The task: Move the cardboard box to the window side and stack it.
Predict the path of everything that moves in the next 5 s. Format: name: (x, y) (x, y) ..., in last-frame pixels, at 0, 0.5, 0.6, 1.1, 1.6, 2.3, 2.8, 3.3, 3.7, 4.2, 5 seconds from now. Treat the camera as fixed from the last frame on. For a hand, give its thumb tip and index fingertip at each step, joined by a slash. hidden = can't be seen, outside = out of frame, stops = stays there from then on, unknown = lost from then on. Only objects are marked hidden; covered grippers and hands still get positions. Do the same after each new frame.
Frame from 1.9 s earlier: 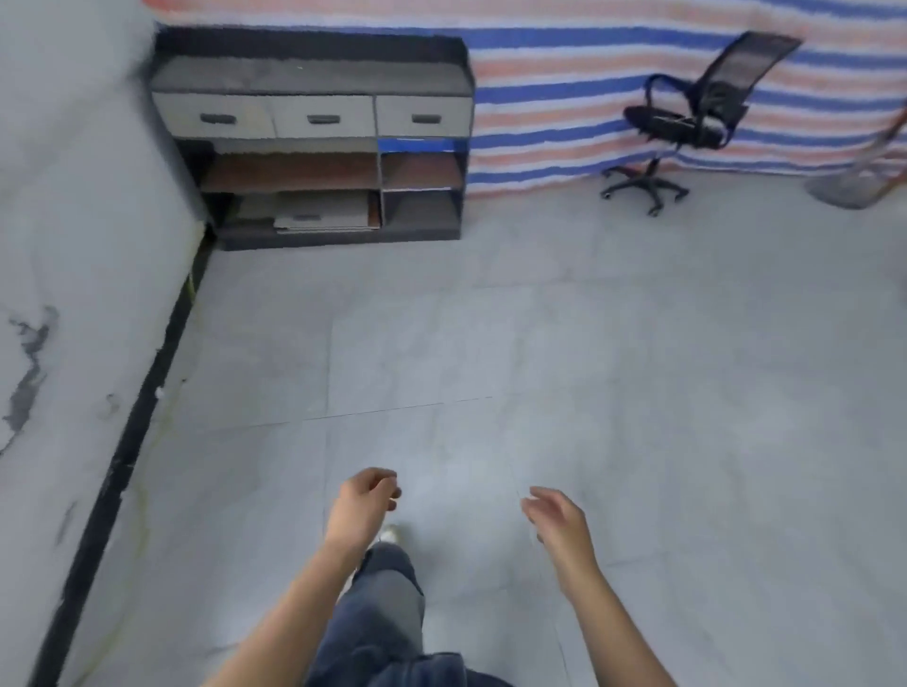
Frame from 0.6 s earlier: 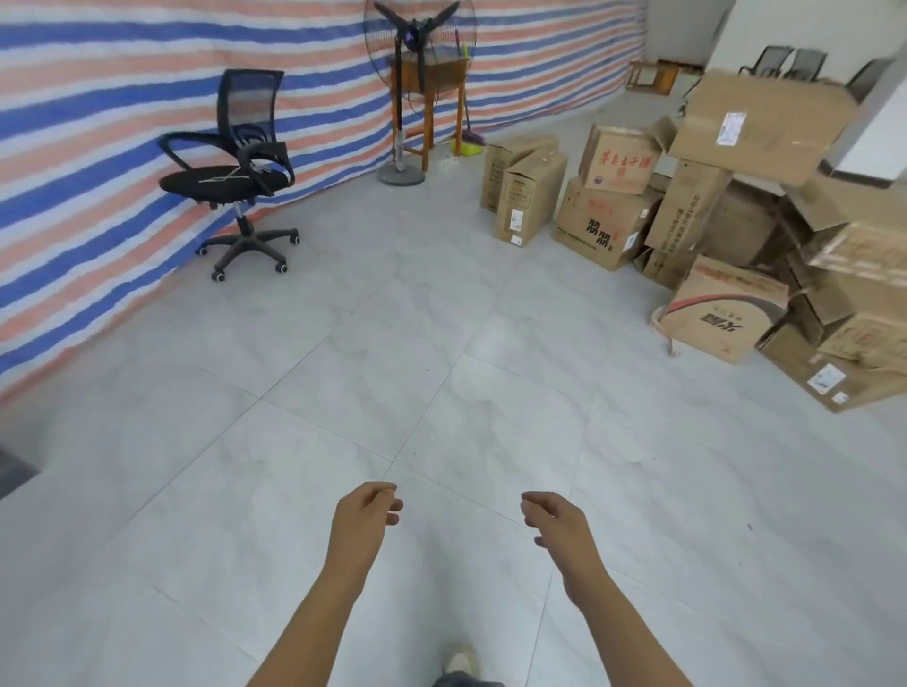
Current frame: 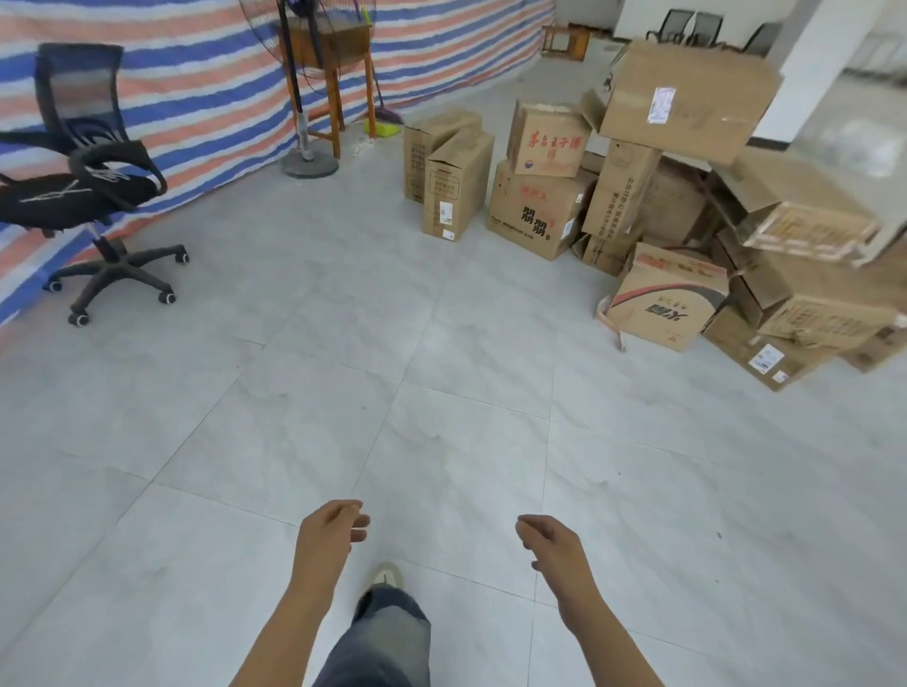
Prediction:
left hand: (353, 507)/(366, 507) (351, 324)/(361, 325) (355, 313)/(364, 315) (390, 207)/(398, 207) (406, 162)/(410, 163) (454, 149)/(456, 149) (469, 142)/(472, 144) (461, 111)/(463, 113) (461, 110)/(463, 111) (472, 100)/(475, 100) (448, 106)/(449, 109)
right hand: (517, 526)/(512, 521) (467, 340)/(461, 340) (468, 329)/(462, 330) (471, 215)/(468, 212) (466, 180)/(465, 178) (499, 167)/(500, 168) (515, 155)/(515, 155) (505, 126)/(504, 127) (501, 125)/(499, 126) (510, 101)/(508, 99) (482, 98)/(481, 100)

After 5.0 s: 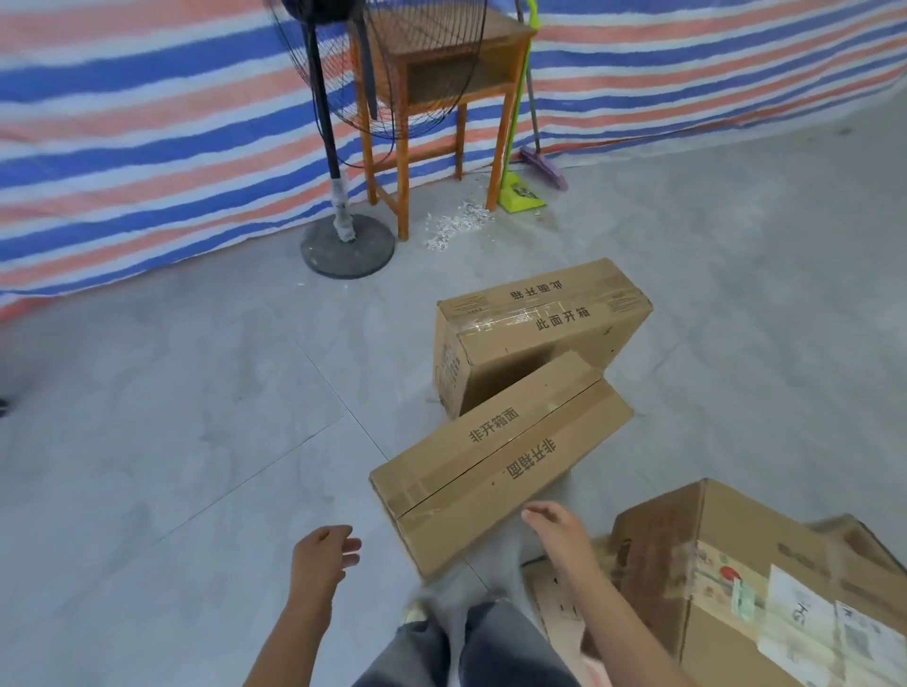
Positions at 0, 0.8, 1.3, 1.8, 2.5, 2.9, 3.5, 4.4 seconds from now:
narrow cardboard box with loose flaps marked 非开箱面: (500, 460) (500, 460) (500, 460) (509, 478) (511, 482) (500, 473) (496, 469) (75, 553)
left hand: (345, 530)/(353, 534) (424, 454)/(429, 447) (409, 480)/(379, 487) (400, 499)/(382, 519) (371, 528)/(377, 522) (360, 503)/(357, 496) (362, 481)/(355, 482) outside
right hand: (523, 509)/(521, 506) (590, 390)/(588, 394) (588, 391)/(599, 396) (579, 383)/(601, 380) (538, 424)/(542, 424) (521, 477)/(503, 454) (507, 471)/(504, 467) (52, 493)/(30, 467)

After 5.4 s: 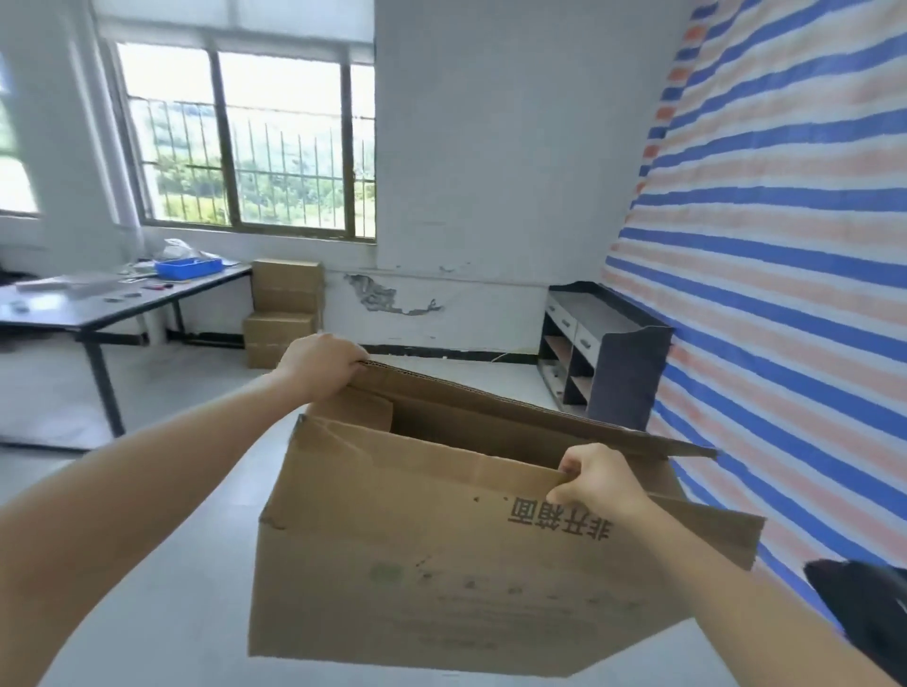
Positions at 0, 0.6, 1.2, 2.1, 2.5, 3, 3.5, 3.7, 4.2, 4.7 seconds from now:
narrow cardboard box with loose flaps marked 非开箱面: (482, 524) (326, 452) (333, 388) (310, 328) (308, 320) (314, 306) (311, 295) (315, 290) (336, 290) (355, 283)
left hand: (357, 354)/(363, 362) (238, 353)/(236, 363) (269, 318)/(267, 325) (265, 283)/(268, 286) (268, 283)/(269, 286) (271, 276)/(272, 279) (270, 273)/(271, 275) (279, 269)/(281, 271) (308, 272)/(308, 275) (325, 271)/(329, 273)
right hand: (542, 499)/(556, 487) (378, 423)/(385, 411) (371, 366)/(374, 356) (339, 313)/(342, 308) (332, 313)/(335, 308) (331, 297)/(334, 292) (324, 286)/(326, 280) (327, 282)/(330, 278) (347, 286)/(349, 282) (359, 286)/(361, 282)

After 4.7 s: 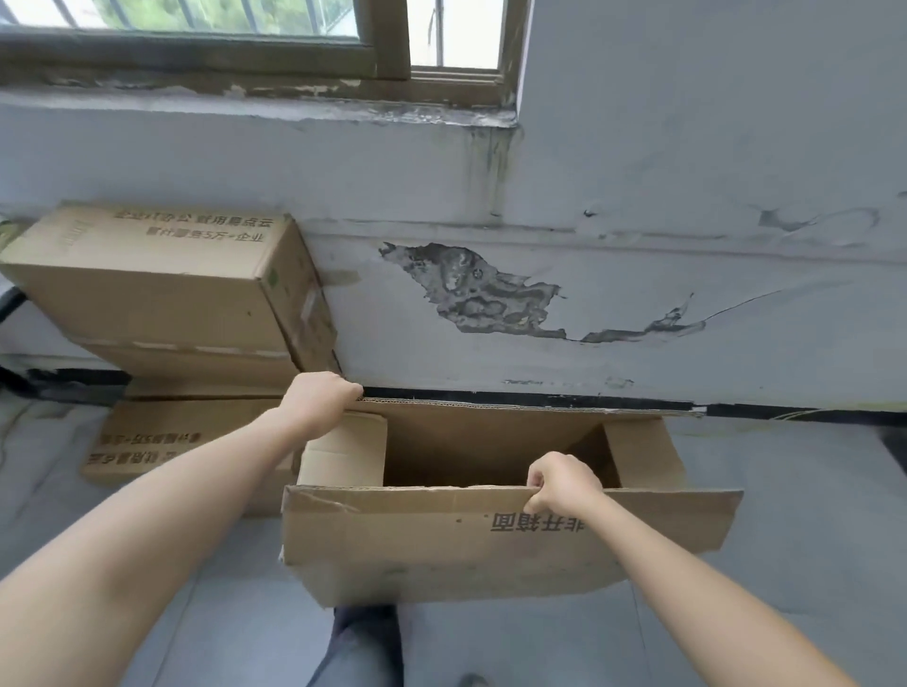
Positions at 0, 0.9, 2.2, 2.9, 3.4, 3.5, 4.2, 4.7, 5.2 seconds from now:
narrow cardboard box with loose flaps marked 非开箱面: (496, 499) (469, 377) (440, 396) (439, 391) (441, 385) (441, 385) (441, 385) (441, 385) hidden
left hand: (321, 395)/(340, 401) (344, 325)/(364, 314) (373, 381)/(361, 355) (369, 393)/(365, 368) (371, 363)/(370, 366) (375, 360)/(377, 363) (400, 358)/(409, 364) outside outside
right hand: (522, 512)/(531, 500) (459, 373)/(467, 361) (514, 396)/(556, 404) (498, 407)/(524, 390) (451, 372)/(461, 377) (444, 365)/(453, 372) (480, 419)/(494, 427) outside outside

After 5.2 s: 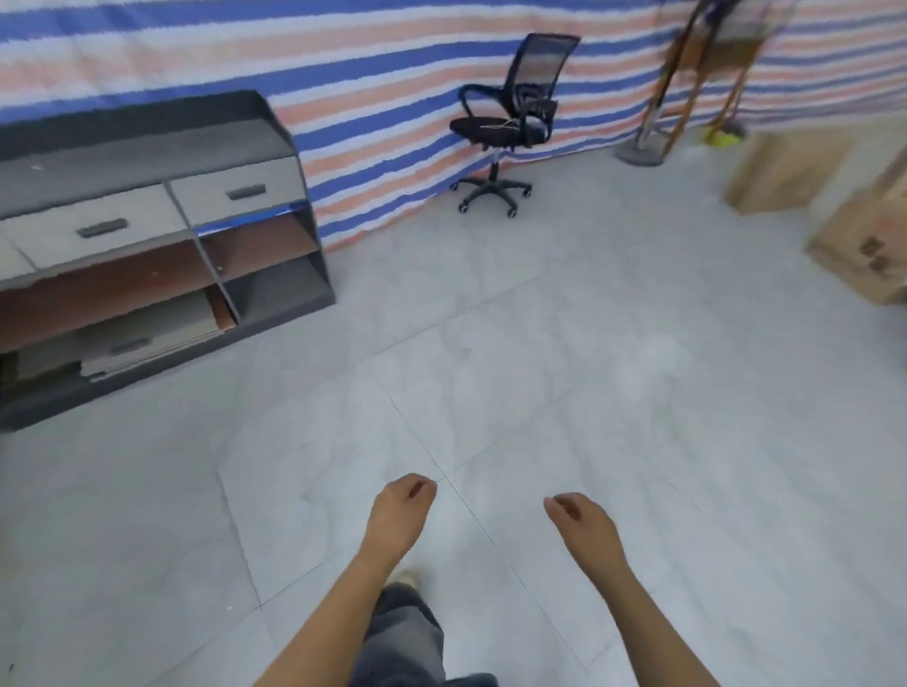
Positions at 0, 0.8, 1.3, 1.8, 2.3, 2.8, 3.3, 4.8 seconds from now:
left hand: (428, 486)/(432, 502) (498, 330)/(501, 338) (599, 274)/(603, 279) (651, 197)/(654, 202) (671, 179)/(672, 185) (690, 135)/(691, 139) (699, 113)/(702, 115) (767, 96)/(770, 97)
right hand: (546, 500)/(547, 502) (588, 383)/(596, 390) (668, 319)/(670, 325) (712, 239)/(710, 238) (724, 207)/(721, 207) (734, 154)/(732, 157) (735, 137)/(734, 141) (798, 114)/(797, 121)

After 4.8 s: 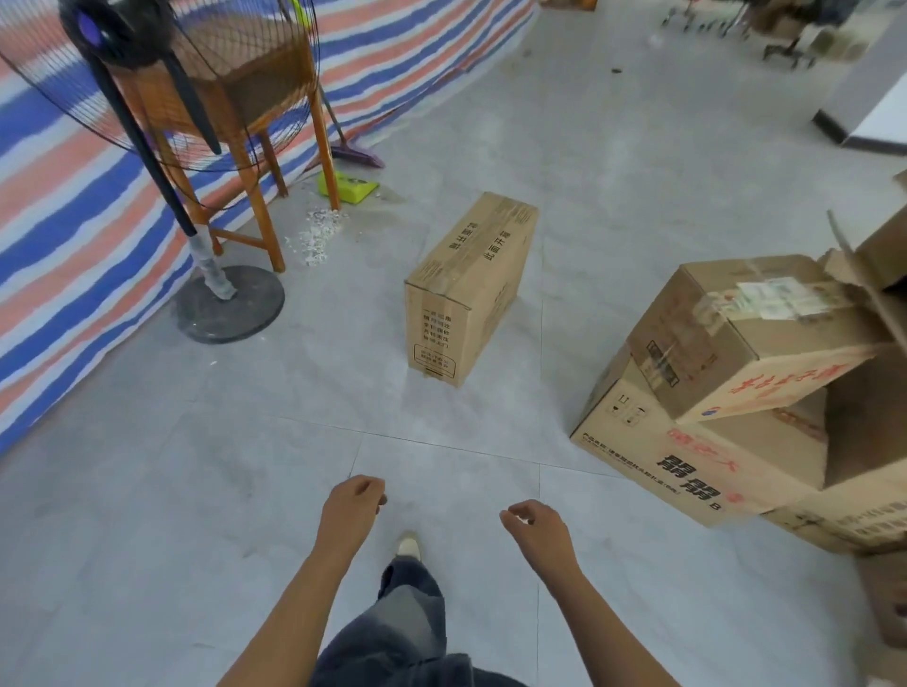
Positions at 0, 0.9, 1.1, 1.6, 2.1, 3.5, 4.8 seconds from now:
narrow taped cardboard box marked 此面开箱: (471, 286) (471, 286) (471, 286) (471, 286) (471, 286) (487, 266) (455, 483)
left hand: (378, 482)/(390, 493) (402, 258)/(410, 262) (401, 274)/(407, 279) (403, 259)/(403, 261) (416, 281)/(416, 268) (440, 230)/(438, 224) (415, 357)/(434, 362)
right hand: (504, 510)/(506, 509) (479, 266)/(481, 273) (468, 269)/(471, 277) (440, 272)/(450, 273) (444, 290)/(466, 280) (475, 243)/(490, 252) (435, 442)/(455, 477)

